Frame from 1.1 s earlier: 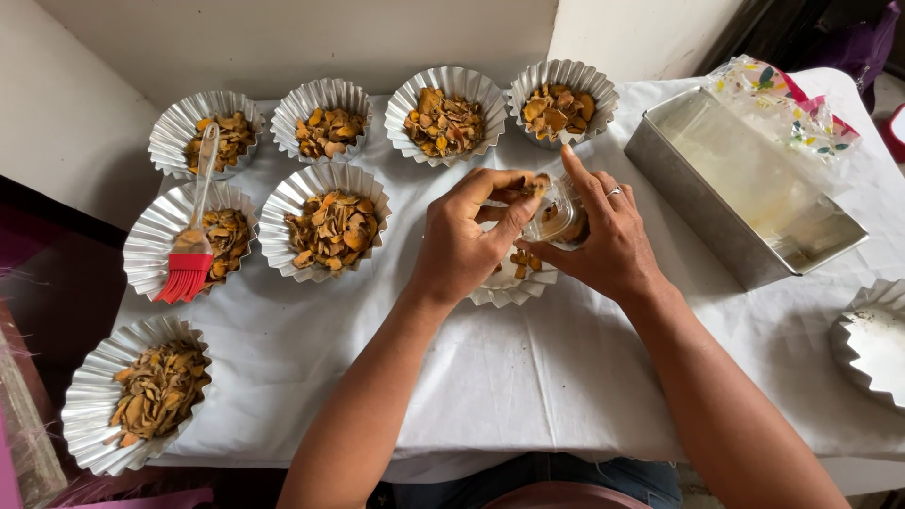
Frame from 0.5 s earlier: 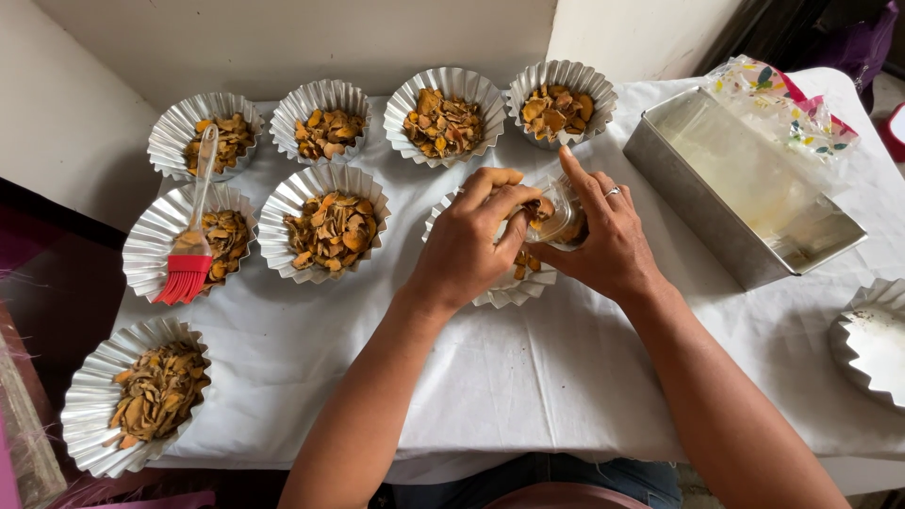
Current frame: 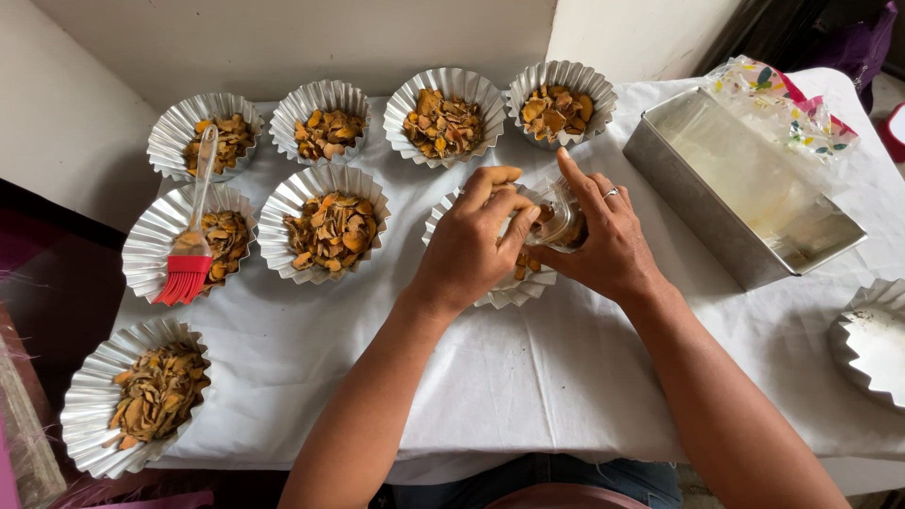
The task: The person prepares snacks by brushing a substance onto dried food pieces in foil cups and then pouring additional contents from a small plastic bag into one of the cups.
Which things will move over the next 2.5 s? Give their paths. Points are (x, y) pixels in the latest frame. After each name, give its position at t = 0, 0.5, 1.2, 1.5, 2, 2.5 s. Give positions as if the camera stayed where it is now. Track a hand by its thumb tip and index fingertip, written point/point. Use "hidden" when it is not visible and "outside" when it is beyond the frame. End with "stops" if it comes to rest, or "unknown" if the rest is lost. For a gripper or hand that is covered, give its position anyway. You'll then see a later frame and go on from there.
small clear jar: (560, 218) (565, 216) (572, 197) stops
left hand: (536, 211)/(528, 208) (560, 236)/(541, 214) (481, 257)/(487, 239) (490, 245)/(508, 223) (527, 261)/(521, 253) (501, 265)/(487, 262)
right hand: (526, 248)/(563, 154) (534, 243)/(571, 149) (536, 230)/(592, 134) (535, 231)/(589, 134) (535, 233)/(587, 137) (533, 236)/(582, 142)

